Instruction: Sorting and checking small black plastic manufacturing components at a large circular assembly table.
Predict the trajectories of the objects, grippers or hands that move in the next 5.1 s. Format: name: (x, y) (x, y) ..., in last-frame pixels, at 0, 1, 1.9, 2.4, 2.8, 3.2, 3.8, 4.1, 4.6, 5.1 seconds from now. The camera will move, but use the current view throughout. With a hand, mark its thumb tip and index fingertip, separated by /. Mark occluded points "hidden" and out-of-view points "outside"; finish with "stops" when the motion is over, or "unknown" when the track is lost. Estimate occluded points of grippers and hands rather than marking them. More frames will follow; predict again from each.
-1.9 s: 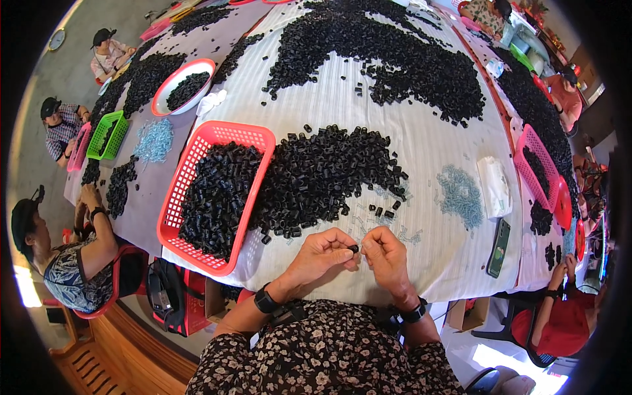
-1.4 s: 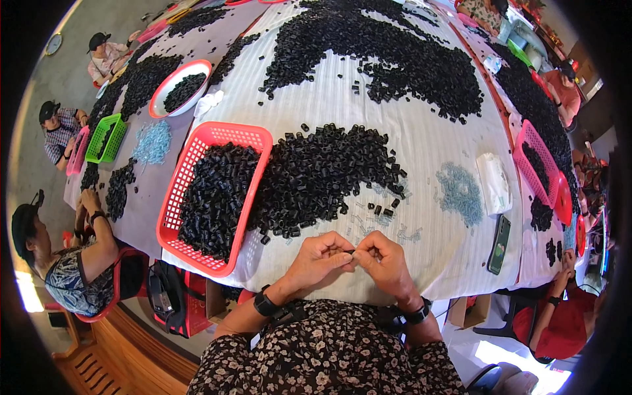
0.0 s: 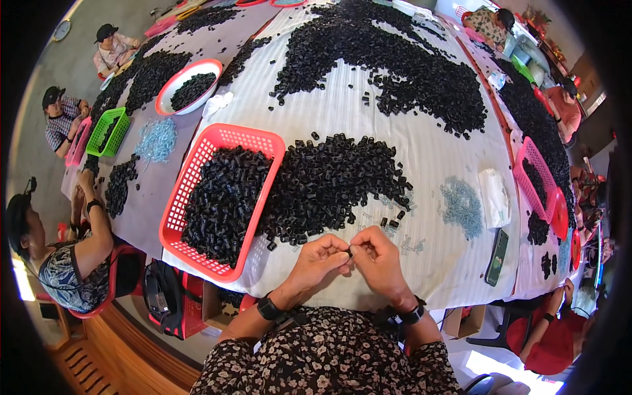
left hand: (346, 253)/(349, 250) (351, 261)/(354, 257) (352, 264)/(353, 265) (351, 260)/(347, 260) (348, 257)/(343, 263) (344, 255)/(341, 255) (348, 252)/(349, 253) (347, 253)/(351, 249) (351, 259)/(354, 255) (351, 259)/(353, 257)
right hand: (356, 245)/(358, 241) (364, 257)/(358, 251) (363, 263)/(362, 256) (346, 272)/(351, 261) (343, 269)/(347, 259) (344, 263)/(351, 256) (359, 264)/(359, 252) (370, 258)/(366, 248) (368, 257)/(364, 250) (365, 262)/(361, 253)

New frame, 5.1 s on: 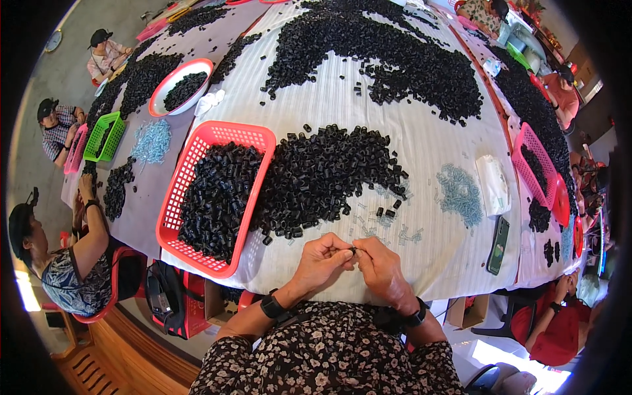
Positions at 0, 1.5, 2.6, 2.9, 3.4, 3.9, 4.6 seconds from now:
small black plastic clip piece: (352, 251) hidden hidden hidden hidden (320, 239) hidden
left hand: (347, 251)/(349, 248) (347, 247)/(346, 247) (353, 252)/(351, 255) (349, 254)/(348, 257) (344, 252)/(341, 251) (320, 246)/(318, 243) (197, 212)/(186, 206)
right hand: (361, 253)/(357, 244) (353, 260)/(350, 246) (347, 260)/(351, 241) (352, 262)/(351, 240) (350, 261)/(350, 242) (364, 254)/(367, 247) (355, 239)/(353, 233)

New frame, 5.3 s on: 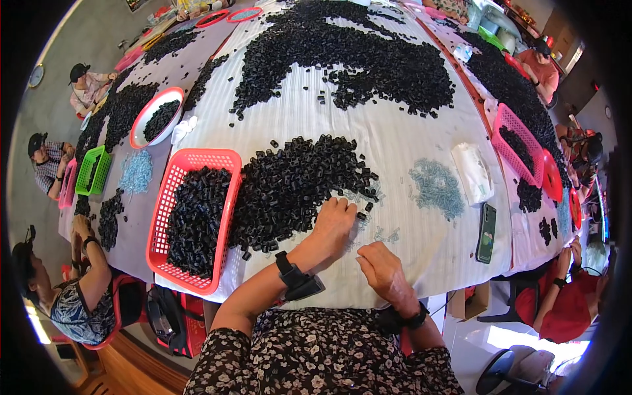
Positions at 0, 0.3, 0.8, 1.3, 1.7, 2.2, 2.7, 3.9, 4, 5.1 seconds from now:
small black plastic clip piece: (335, 215) (327, 214) (314, 227) (320, 245) (311, 243) (322, 249) (321, 257) (324, 261) (324, 261) (320, 254)
small black plastic clip piece: hidden hidden hidden hidden hidden hidden hidden (380, 197) (379, 197) (341, 244)
tiny pale blue metal spring: hidden (361, 250) (340, 244) (330, 242) (331, 245) (330, 246) hidden hidden hidden hidden
left hand: (349, 220)/(349, 214) (329, 221)/(332, 208) (315, 234)/(316, 222) (322, 250)/(322, 240) (319, 245)/(316, 238) (323, 255)/(326, 245) (321, 261)/(324, 255) (323, 264)/(325, 263) (323, 263)/(324, 263) (321, 256)/(324, 254)
right hand: (362, 260)/(362, 252) (363, 253)/(364, 247) (346, 245)/(342, 240) (332, 243)/(332, 236) (336, 247)/(336, 243) (333, 248)/(333, 244) (334, 259)/(331, 255) (382, 203)/(382, 197) (382, 203)/(382, 197) (342, 247)/(342, 240)

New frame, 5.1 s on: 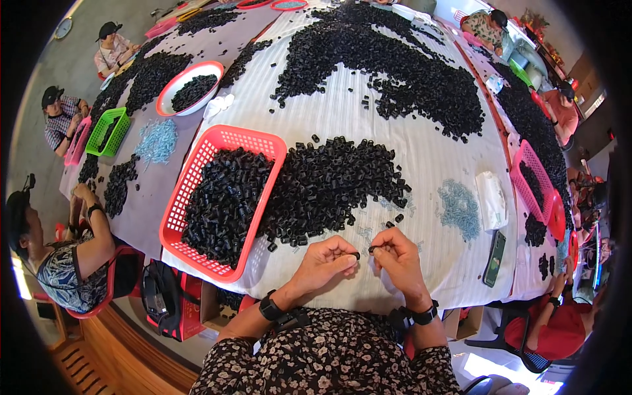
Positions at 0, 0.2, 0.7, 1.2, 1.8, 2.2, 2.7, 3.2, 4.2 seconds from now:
small black plastic clip piece: (355, 256) (358, 257) (355, 255) (339, 247) (320, 238) hidden hidden hidden hidden
small black plastic clip piece: (372, 249) (364, 255) (359, 256) hidden hidden hidden hidden hidden hidden
small black plastic clip piece: (390, 225) (390, 225) (390, 225) (390, 225) (390, 225) (390, 225) (390, 225) (391, 226) (374, 246)
left hand: (353, 258)/(356, 256) (354, 259)/(357, 257) (355, 259)/(355, 258) (351, 256)/(347, 259) (315, 239)/(315, 235) (204, 214)/(204, 203) (226, 219)/(222, 211) (370, 235)/(382, 226) (369, 248)/(372, 241)
right hand: (374, 251)/(374, 245) (367, 255)/(366, 249) (361, 263)/(361, 252) (349, 268)/(349, 257) (356, 256)/(358, 242) (397, 243)/(396, 242) (351, 266)/(348, 263) (373, 276)/(368, 267) (391, 249)/(390, 243)

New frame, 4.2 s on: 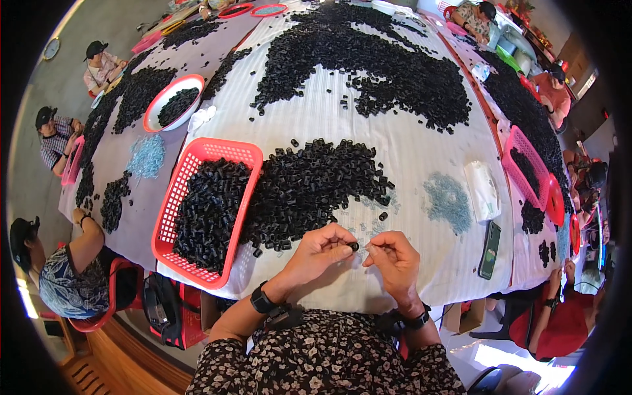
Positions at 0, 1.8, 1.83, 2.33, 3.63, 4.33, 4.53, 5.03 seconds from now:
small black plastic clip piece: (354, 247) (313, 259) (312, 259) (313, 255) (325, 259) hidden hidden hidden
left hand: (350, 249)/(353, 242) (314, 263)/(317, 258) (313, 263)/(316, 258) (313, 259)/(316, 254) (325, 262)/(325, 260) stops
right hand: (372, 249)/(371, 243) (363, 203)/(363, 200) (363, 202)/(362, 199) (358, 204)/(355, 200) (333, 262)/(327, 255) (327, 277)/(330, 262) (328, 274)/(328, 257) (329, 272)/(328, 259)

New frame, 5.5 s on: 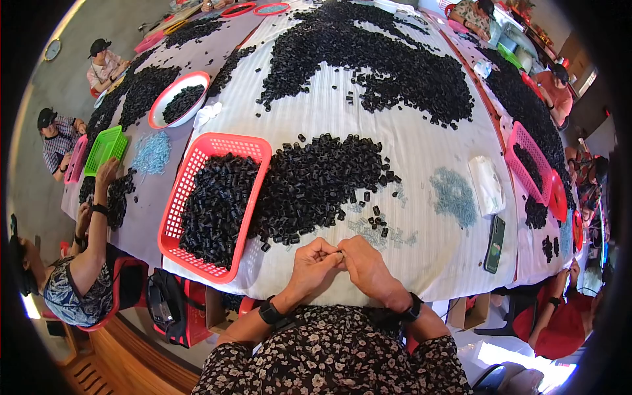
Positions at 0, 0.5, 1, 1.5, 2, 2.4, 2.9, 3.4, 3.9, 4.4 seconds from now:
left hand: (338, 254)/(338, 253) (340, 252)/(338, 253) (335, 244)/(332, 249) (335, 244)/(329, 249) (334, 240)/(331, 241) (336, 242)/(333, 243) (341, 241)/(337, 243) (336, 242)/(331, 245) stops
right hand: (345, 256)/(341, 248) (341, 264)/(343, 254) (336, 258)/(335, 248) (332, 256)/(330, 244) (336, 250)/(338, 236) (336, 253)/(337, 243) (339, 253)/(338, 233) (336, 255)/(334, 243) (337, 252)/(333, 241) (336, 254)/(339, 248)

